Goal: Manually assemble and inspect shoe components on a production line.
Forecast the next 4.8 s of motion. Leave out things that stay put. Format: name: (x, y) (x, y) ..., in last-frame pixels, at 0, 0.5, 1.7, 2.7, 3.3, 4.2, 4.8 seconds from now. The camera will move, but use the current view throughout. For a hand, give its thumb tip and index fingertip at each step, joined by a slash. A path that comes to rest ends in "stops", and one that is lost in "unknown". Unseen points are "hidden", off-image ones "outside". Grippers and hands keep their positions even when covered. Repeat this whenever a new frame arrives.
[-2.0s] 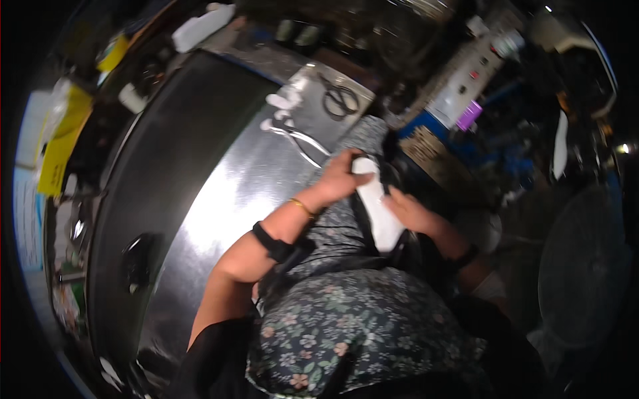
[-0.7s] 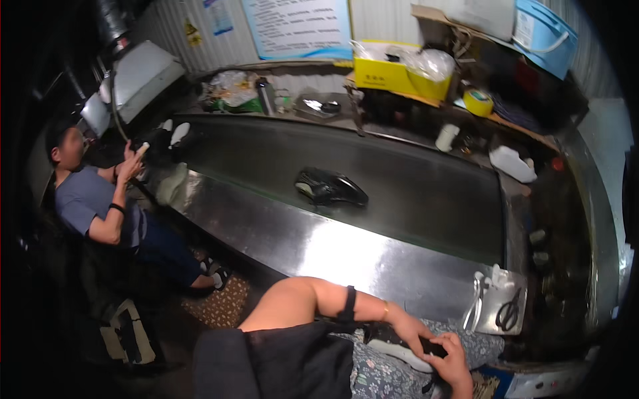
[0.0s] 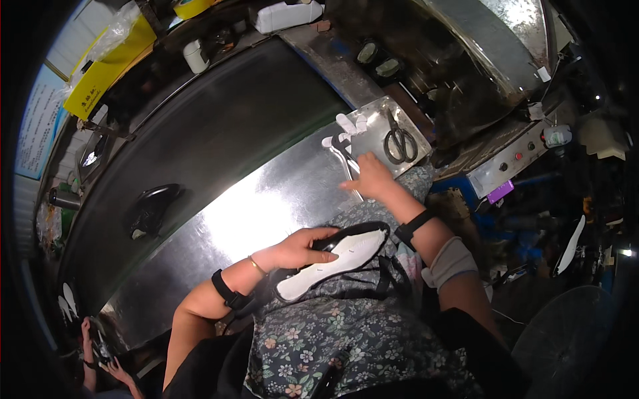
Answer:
black shoe with white insole: (332, 261) (337, 256) (341, 272) (288, 186) (330, 205) (304, 188) (328, 248)
metal lasting pliers: (346, 165) (400, 221) (393, 255) (363, 163) stops
black shoe with white insole: (573, 246) (573, 246) (573, 246) (573, 246) (564, 233) (430, 113) (421, 87)
left hand: (336, 259)/(342, 235) (335, 254)/(343, 230) (354, 258)/(345, 243) (288, 198)/(275, 173) (421, 253)/(423, 233) (281, 233)/(265, 178) (273, 205)/(300, 211)
right hand: (347, 178)/(364, 161) (397, 237)/(396, 242) (386, 283)/(400, 279) (549, 220)/(552, 216) (537, 256)/(558, 252) (433, 128)/(443, 119) (353, 273)/(356, 237)

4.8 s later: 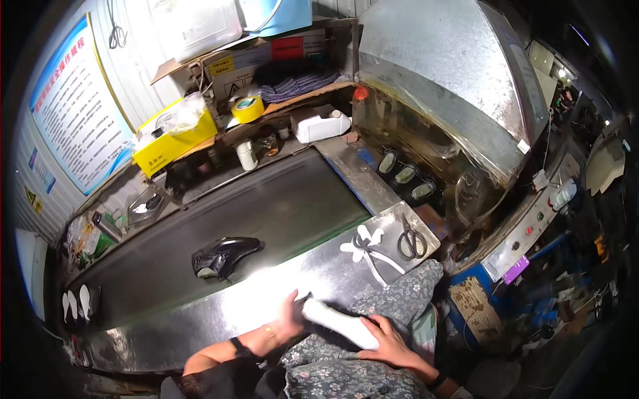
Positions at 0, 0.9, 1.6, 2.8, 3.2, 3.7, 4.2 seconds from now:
black shoe with white insole: (339, 324) (576, 305) (573, 352) (473, 322) (481, 325) (474, 323) (477, 310)
left hand: (300, 288)/(321, 296) (337, 340)/(340, 325) (365, 335)/(367, 325) (358, 340)/(350, 340) (358, 339)/(348, 343) (361, 336)/(354, 343) (363, 334)/(358, 337)
right hand: (361, 348)/(366, 319) (576, 327)/(586, 312) (578, 357)/(584, 348) (472, 343)/(466, 343) (470, 347)/(465, 348) (472, 345)/(471, 344) (474, 342)/(483, 332)

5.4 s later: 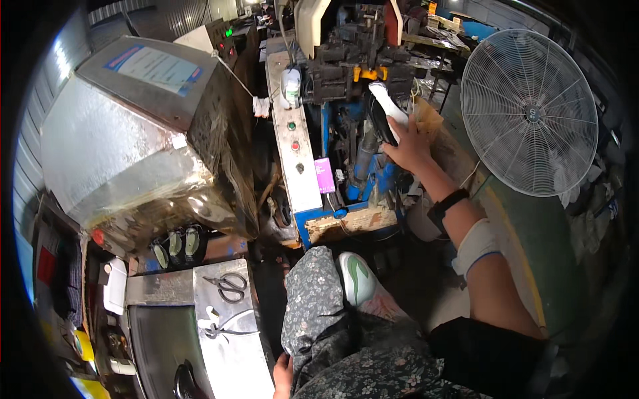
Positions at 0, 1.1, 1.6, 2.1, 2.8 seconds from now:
black shoe with white insole: (385, 113) (373, 83) hidden hidden hidden
left hand: (292, 357)/(287, 352) (276, 368)/(270, 365) (273, 398)/outside stops
right hand: (387, 147)/(391, 117) (372, 107)/(372, 83) (336, 183)/(326, 173) (243, 333)/(218, 318) (241, 327)/(222, 313)

